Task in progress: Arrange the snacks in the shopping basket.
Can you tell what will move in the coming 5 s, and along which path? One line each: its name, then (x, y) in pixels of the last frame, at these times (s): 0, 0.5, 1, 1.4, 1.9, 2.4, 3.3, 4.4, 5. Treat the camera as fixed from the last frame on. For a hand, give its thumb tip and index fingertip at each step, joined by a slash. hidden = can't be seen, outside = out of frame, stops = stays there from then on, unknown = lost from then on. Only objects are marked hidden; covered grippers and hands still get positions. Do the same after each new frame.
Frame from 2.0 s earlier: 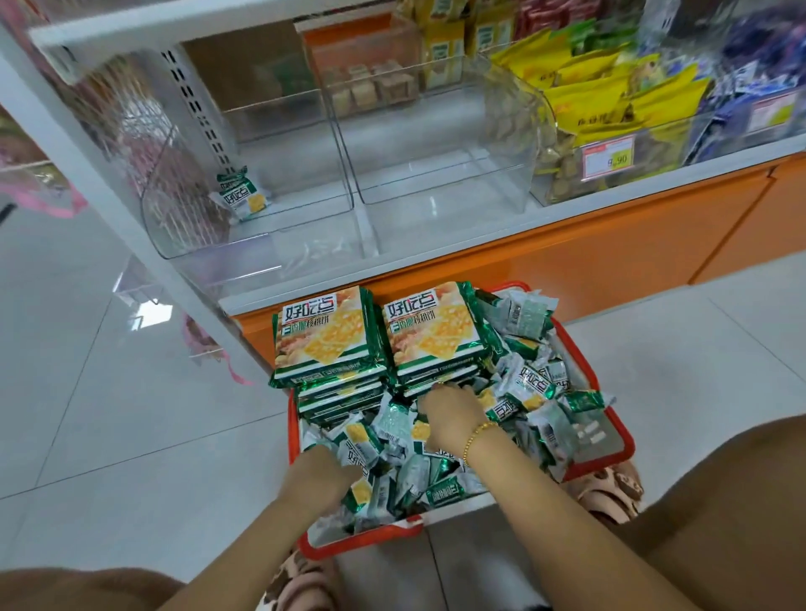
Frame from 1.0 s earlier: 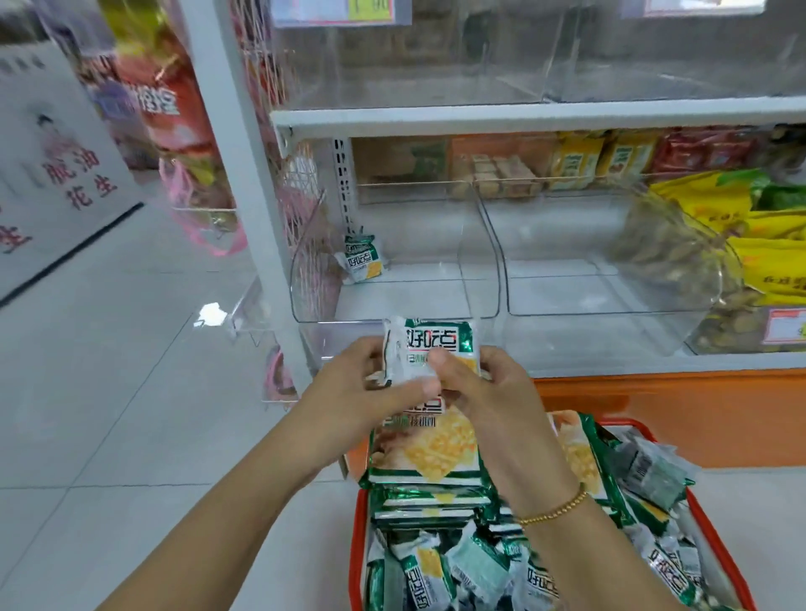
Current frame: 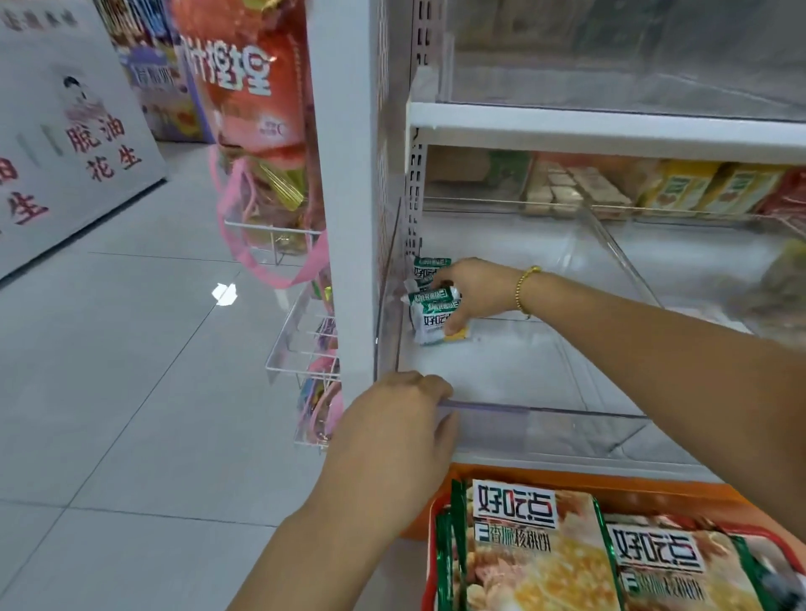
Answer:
small green-white biscuit packet: hidden hidden hidden hidden outside outside outside (441, 297) (436, 352)
small green-white biscuit packet: hidden hidden hidden hidden hidden outside outside (473, 317) (433, 371)
left hand: (454, 395)/(457, 373) (464, 396)/(461, 364) (515, 552)/(495, 575) outside outside outside outside (443, 381)/(427, 323) (437, 465)/(432, 424)
right hand: (438, 330)/(430, 285) (419, 320)/(443, 261) (495, 340)/(530, 355) outside outside outside outside (456, 327)/(457, 302) (424, 386)/(422, 348)

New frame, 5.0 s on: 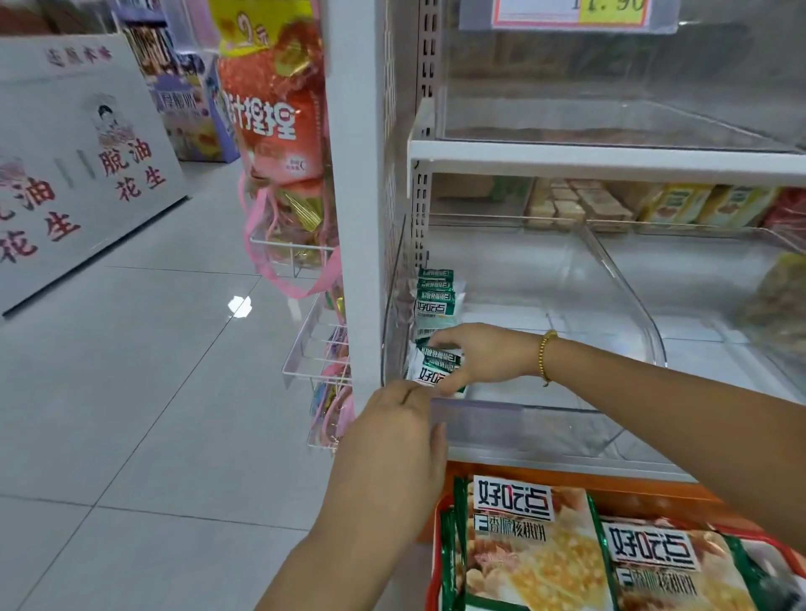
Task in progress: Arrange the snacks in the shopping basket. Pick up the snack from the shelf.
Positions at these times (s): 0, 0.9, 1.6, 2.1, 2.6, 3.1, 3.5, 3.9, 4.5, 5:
small green-white biscuit packet: (440, 357) (440, 323) hidden hidden hidden hidden hidden hidden hidden hidden
small green-white biscuit packet: (437, 374) (440, 348) (433, 349) (433, 349) (433, 349) (433, 349) (433, 349) (433, 349) hidden hidden
small green-white biscuit packet: hidden hidden outside outside outside outside outside outside (456, 376) (434, 347)
small green-white biscuit packet: hidden hidden outside outside outside outside outside (696, 560) (454, 338) (431, 370)
left hand: (438, 458)/(434, 421) (442, 395)/(439, 361) (492, 453)/(484, 471) outside outside outside outside (591, 505)/(603, 503) (422, 322)/(465, 341) (444, 395)/(448, 352)
right hand: (428, 388)/(427, 353) (437, 361)/(462, 321) (470, 337)/(501, 353) outside outside outside outside (720, 544)/(653, 536) (452, 338)/(454, 344) (430, 387)/(413, 331)

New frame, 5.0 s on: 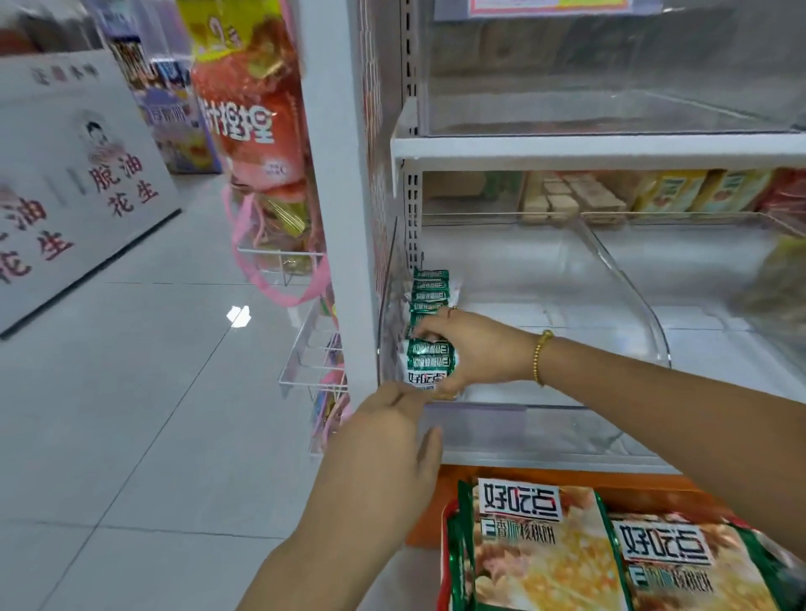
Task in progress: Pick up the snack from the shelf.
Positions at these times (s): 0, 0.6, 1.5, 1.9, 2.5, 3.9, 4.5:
small green-white biscuit packet: hidden hidden outside outside outside (435, 356) (454, 374)
small green-white biscuit packet: hidden outside outside outside outside (445, 330) (460, 393)
left hand: (442, 399)/(445, 354) (524, 461)/(495, 500) outside outside outside (442, 357)/(449, 341) (422, 413)/(412, 369)
right hand: (429, 391)/(410, 335) (524, 382)/(539, 390) outside outside outside (464, 344)/(444, 345) (481, 401)/(437, 363)

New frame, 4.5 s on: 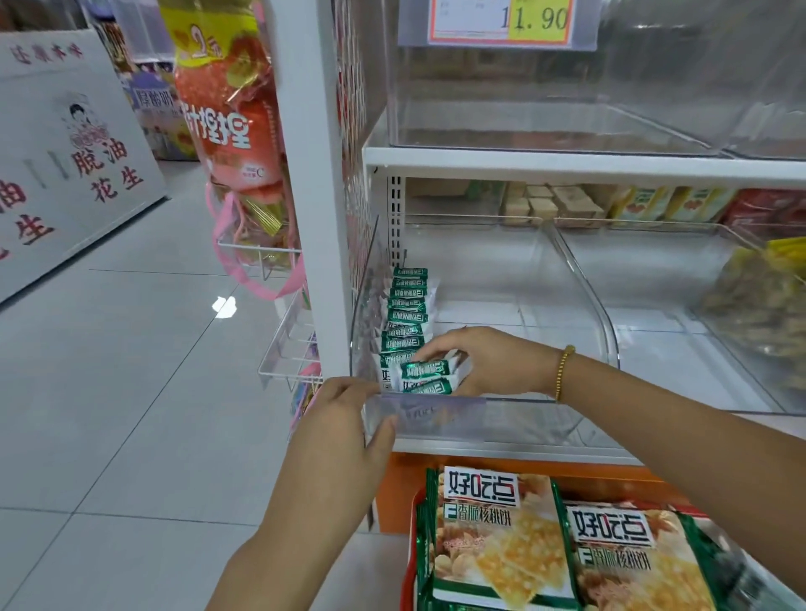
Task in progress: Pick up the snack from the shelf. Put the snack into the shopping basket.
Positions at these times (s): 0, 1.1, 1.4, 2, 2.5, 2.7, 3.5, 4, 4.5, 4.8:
small green-white biscuit packet: (428, 385) (402, 409) (402, 409) hidden hidden hidden hidden hidden hidden hidden
small green-white biscuit packet: outside outside outside outside outside outside outside (740, 583) (696, 548) (594, 434)
small green-white biscuit packet: hidden hidden hidden hidden hidden hidden outside outside (733, 523) (658, 504)
left hand: (389, 403)/(383, 362) (414, 405)/(404, 376) (627, 566)/outside outside outside outside outside outside/(761, 581) (706, 494)/(696, 496) (687, 555)/(655, 511)
right hand: (449, 394)/(410, 357) (422, 364)/(435, 370) (635, 515)/(682, 531) outside outside outside outside outside (737, 599)/(715, 497) (709, 589)/(614, 467)

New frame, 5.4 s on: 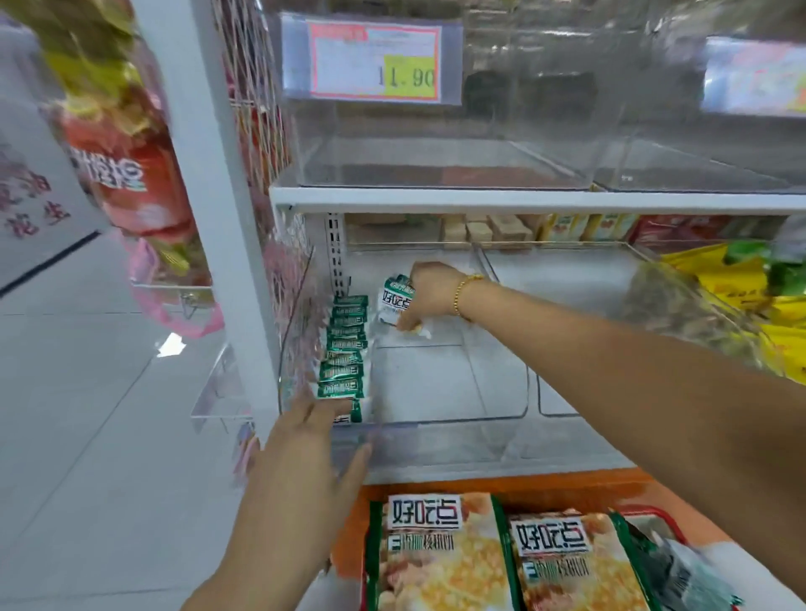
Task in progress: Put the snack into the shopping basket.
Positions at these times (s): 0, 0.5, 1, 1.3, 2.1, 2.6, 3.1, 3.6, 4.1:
small green-white biscuit packet: (430, 348) (388, 302) hidden hidden hidden hidden hidden hidden hidden
small green-white biscuit packet: (401, 304) (393, 321) stops
left hand: (367, 438)/(351, 399) (368, 447)/(375, 416) (373, 431)/(375, 396) (405, 448)/(394, 458) outside outside outside outside outside
right hand: (402, 329)/(417, 308) (400, 337)/(393, 297) (408, 316)/(400, 297) (406, 308)/(419, 311) outside outside outside outside outside

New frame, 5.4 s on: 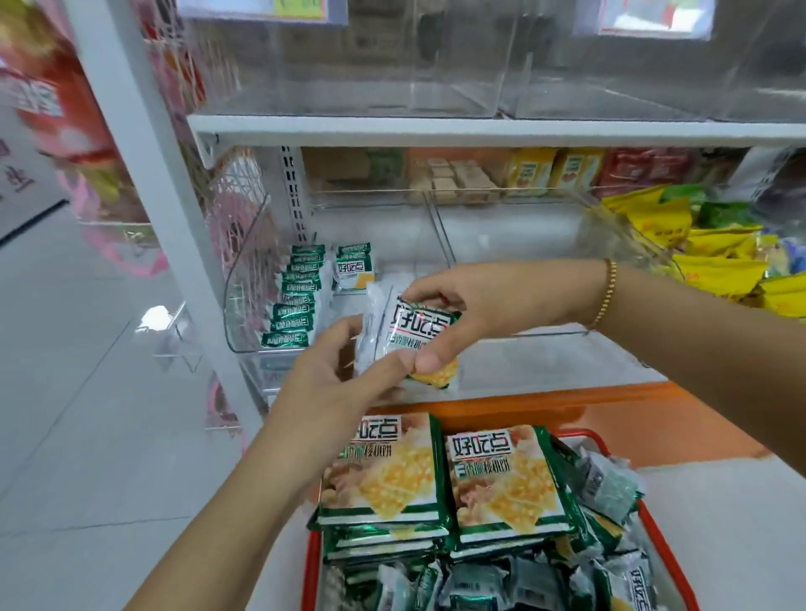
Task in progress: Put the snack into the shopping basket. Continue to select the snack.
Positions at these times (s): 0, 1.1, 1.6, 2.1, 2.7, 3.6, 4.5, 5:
small green-white biscuit packet: (421, 338) (354, 286) stops
small green-white biscuit packet: hidden hidden hidden outside outside (451, 491) (350, 295) (352, 291)
small green-white biscuit packet: hidden hidden hidden outside outside (501, 495) (337, 316) (349, 312)
left hand: (433, 345)/(396, 311) (341, 347)/(338, 338) (496, 576)/(458, 595) outside outside/(402, 593) (479, 440)/(482, 454) (358, 316)/(308, 250) (338, 345)/(333, 316)
right hand: (411, 363)/(396, 329) (345, 273)/(359, 256) (504, 534)/(541, 533) outside outside (505, 502)/(498, 464) (356, 351)/(352, 314) (354, 325)/(357, 285)

